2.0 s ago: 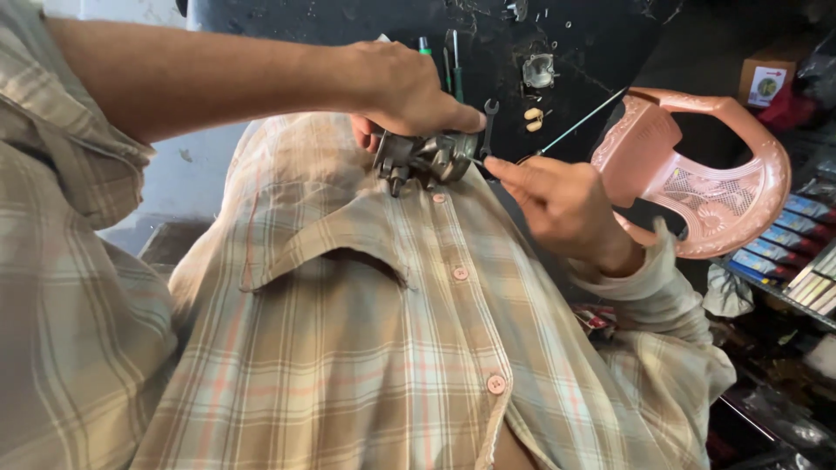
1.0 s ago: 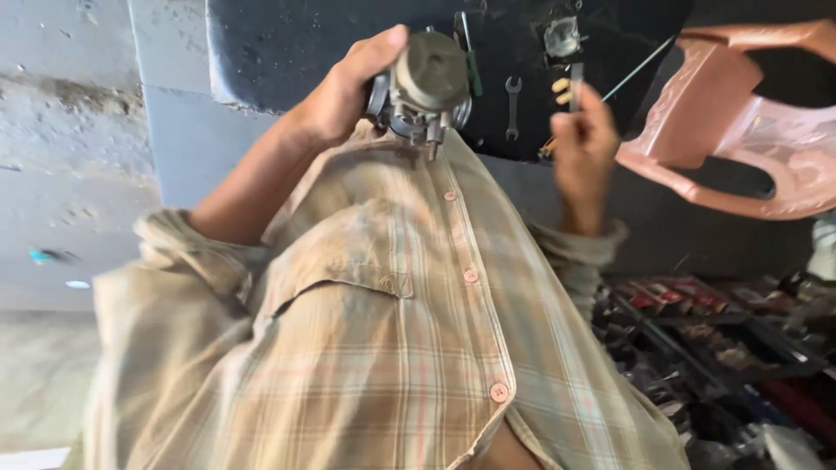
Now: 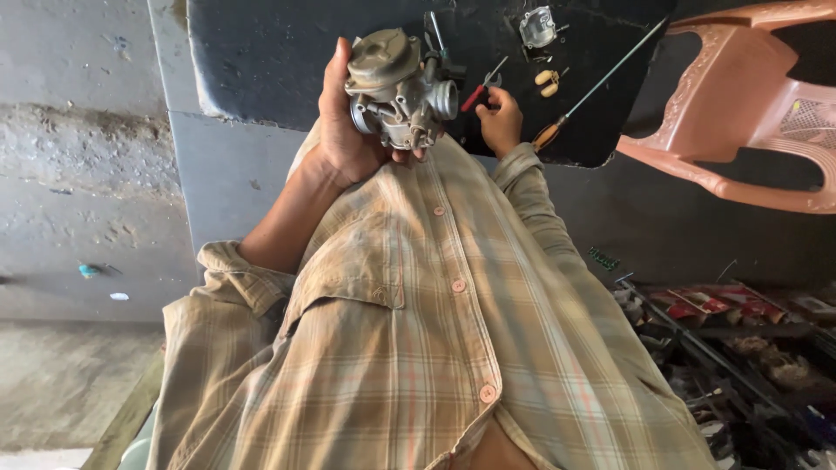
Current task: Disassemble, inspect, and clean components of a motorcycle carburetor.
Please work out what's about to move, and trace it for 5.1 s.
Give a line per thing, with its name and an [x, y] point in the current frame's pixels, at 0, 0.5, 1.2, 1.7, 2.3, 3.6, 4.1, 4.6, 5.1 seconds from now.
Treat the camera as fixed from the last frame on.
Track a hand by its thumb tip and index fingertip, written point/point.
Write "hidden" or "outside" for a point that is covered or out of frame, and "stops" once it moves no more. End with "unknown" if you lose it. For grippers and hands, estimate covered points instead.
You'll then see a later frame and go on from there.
metal carburetor body: [398, 91] [415, 100] [440, 77] [456, 101] [482, 179] [447, 170] [381, 105] [371, 69] [394, 57]
small red screwdriver: [482, 86] [387, 35] stops
beige twin-lobed float: [547, 82] [547, 82] [547, 82] [547, 82] [547, 82] [547, 82] [547, 82] [547, 82] [479, 13]
left hand: [330, 41]/[426, 75] [344, 50]/[445, 80] [362, 35]/[460, 87] [406, 104]/[430, 31] [424, 260]/[478, 81] [385, 174]/[464, 143] [320, 154]/[386, 60] [321, 118]/[374, 35] [358, 96]/[393, 20]
right hand: [479, 105]/[493, 86] [489, 76]/[486, 58] [474, 150]/[481, 45] [496, 96]/[482, 99] [548, 218]/[533, 137] [479, 177]/[480, 148] [457, 60]/[450, 37] [445, 4]/[472, 9] [470, 24]/[501, 14]

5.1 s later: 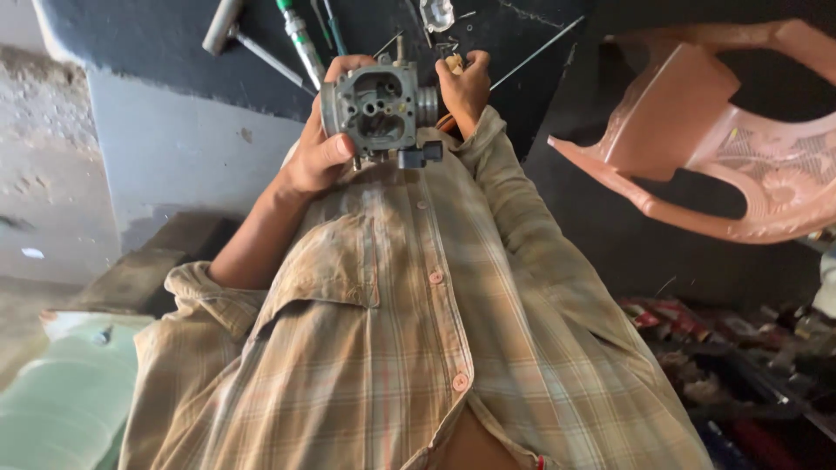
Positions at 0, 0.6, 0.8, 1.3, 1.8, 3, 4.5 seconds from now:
metal carburetor body: [379, 112] [381, 121] [384, 126] [393, 131] [406, 171] [399, 189] [382, 200]
beige twin-lobed float: [453, 64] [460, 61] [458, 61] [452, 64] [441, 68] [401, 101] [404, 143]
tiny float needle valve: hidden hidden hidden hidden [503, 27] [415, 123] [419, 138]
left hand: [345, 150]/[379, 72] [361, 150]/[385, 84] [358, 150]/[383, 89] [380, 171]/[386, 82] [388, 213]/[432, 115] [407, 127]/[413, 128] [409, 136]/[409, 145]
right hand: [441, 59]/[470, 54] [451, 57]/[460, 55] [452, 52]/[462, 50] [449, 58]/[455, 56] [509, 36]/[509, 18] [474, 118]/[463, 26] [437, 174]/[467, 57]

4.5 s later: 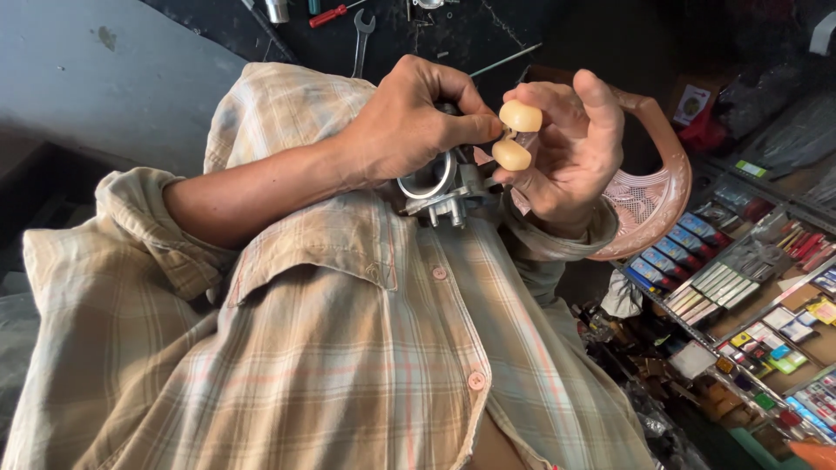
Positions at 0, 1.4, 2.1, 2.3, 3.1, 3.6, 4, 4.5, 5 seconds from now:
metal carburetor body: [441, 183] [439, 173] [433, 176] [427, 179] [430, 162] [433, 161] [446, 118] [475, 112] [484, 109]
beige twin-lobed float: [516, 134] [515, 133] [499, 134] [493, 133] [486, 88] [503, 75] [508, 123] [506, 115] [512, 111]
left hand: [498, 127]/[489, 135] [494, 94]/[491, 113] [469, 134]/[497, 127] [465, 142]/[494, 126] [474, 107]/[503, 74] [472, 117]/[502, 53] [456, 6]/[475, 46] outside/[486, 52] outside/[494, 47]
right hand: [504, 172]/[589, 72] [499, 156]/[529, 112] [507, 145]/[490, 100] [503, 144]/[485, 86] [469, 100]/[521, 18] [492, 90]/[545, 15] [495, 166]/[599, 62] [497, 157]/[603, 47] [503, 154]/[610, 44]

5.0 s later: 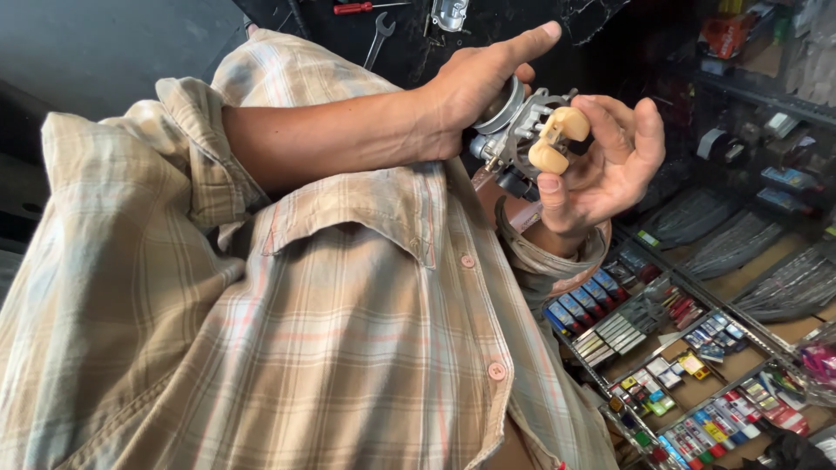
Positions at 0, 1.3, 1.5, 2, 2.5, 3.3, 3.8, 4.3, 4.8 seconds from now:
metal carburetor body: [520, 134] [522, 140] [519, 140] [529, 148] [528, 144] [532, 146] [533, 141] [525, 146] [440, 109]
beige twin-lobed float: [558, 140] [552, 140] [550, 140] [527, 141] [520, 137] [527, 138] [535, 133] [531, 145] [434, 106]
left hand: [546, 31]/[534, 84] [550, 34]/[533, 92] [548, 35]/[536, 92] [556, 23]/[554, 111] [533, 23]/[565, 117] [532, 24]/[566, 115] [534, 25]/[557, 108] [529, 35]/[538, 104] [431, 16]/[452, 69]
right hand: [541, 176]/[653, 102] [535, 178]/[648, 104] [534, 179]/[646, 105] [508, 163]/[631, 82] [506, 151]/[612, 53] [512, 154]/[614, 63] [520, 153]/[611, 68] [516, 185]/[632, 93] [516, 114]/[519, 107]

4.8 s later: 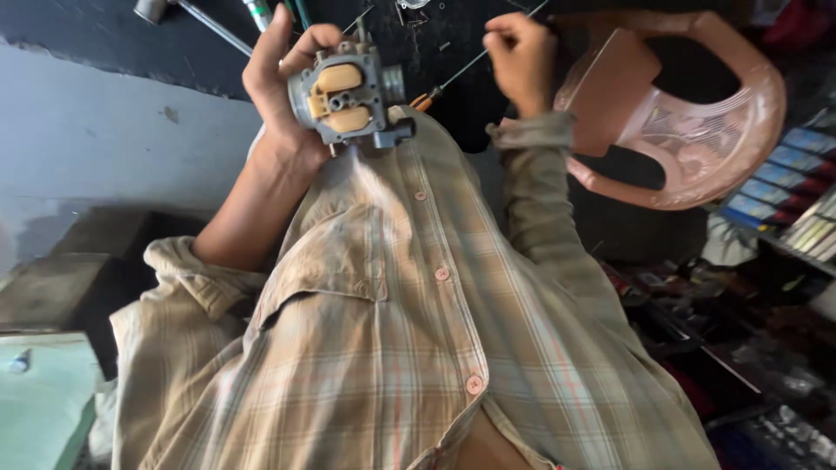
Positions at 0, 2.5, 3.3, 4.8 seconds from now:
metal carburetor body: [347, 98] [395, 173] [403, 200] [413, 173]
beige twin-lobed float: [340, 99] [397, 220] [417, 216] [427, 180]
thin metal hinge pin: hidden hidden [367, 214] [379, 169]
left hand: [277, 19]/[339, 51] [415, 140]/[406, 133] [415, 133]/[414, 125] [397, 110]/[420, 115]
right hand: [490, 32]/[491, 22] [532, 11]/[531, 24] [373, 213]/[370, 194] [383, 163]/[379, 148]

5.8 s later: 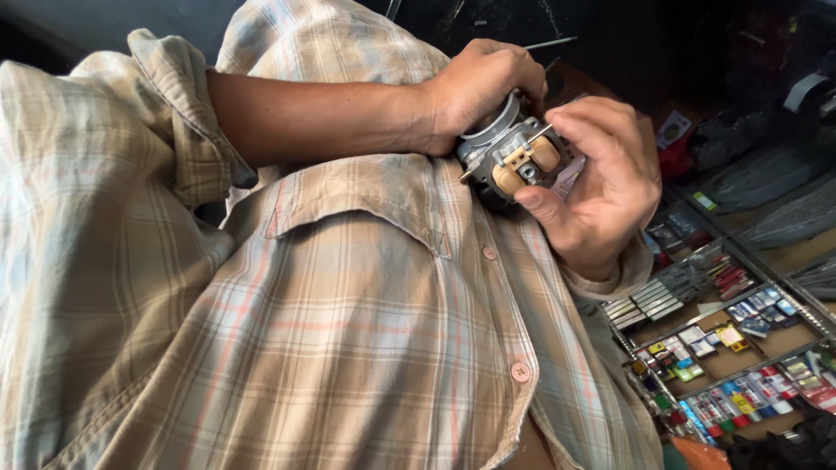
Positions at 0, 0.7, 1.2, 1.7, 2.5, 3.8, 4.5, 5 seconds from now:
metal carburetor body: [513, 154] [514, 150] [527, 127] [537, 124] [538, 130] [509, 67] [481, 33] [453, 18]
beige twin-lobed float: [525, 166] [533, 163] [557, 142] [558, 145] [556, 151] [504, 64] [473, 25] [445, 14]
thin metal hinge pin: [538, 134] [539, 140] [565, 112] [569, 109] [559, 129] hidden hidden hidden
left hand: [537, 81]/[542, 95] [531, 77]/[541, 88] [543, 53]/[540, 71] [539, 145]/[558, 87] [535, 142]/[543, 103] outside/[518, 21] outside outside
right hand: [518, 186]/[555, 114] [489, 161]/[553, 108] [513, 150]/[584, 87] [516, 142]/[595, 86] [515, 145]/[570, 114] [540, 131]/[574, 89] [494, 16]/outside unknown

